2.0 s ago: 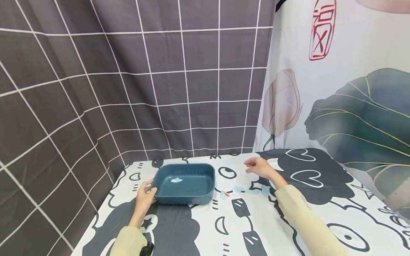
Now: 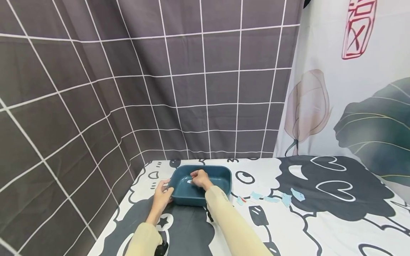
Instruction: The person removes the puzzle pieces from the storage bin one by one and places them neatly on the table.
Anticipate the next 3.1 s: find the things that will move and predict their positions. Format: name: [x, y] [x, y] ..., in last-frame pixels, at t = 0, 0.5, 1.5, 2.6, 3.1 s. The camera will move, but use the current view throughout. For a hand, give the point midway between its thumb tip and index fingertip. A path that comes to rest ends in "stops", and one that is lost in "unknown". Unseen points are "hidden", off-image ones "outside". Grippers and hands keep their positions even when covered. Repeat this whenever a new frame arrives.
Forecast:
light blue puzzle piece: [190, 181] [190, 181] [193, 184] [239, 170] [274, 172]
right hand: [194, 180] [193, 182] [196, 184] [243, 172] [278, 175]

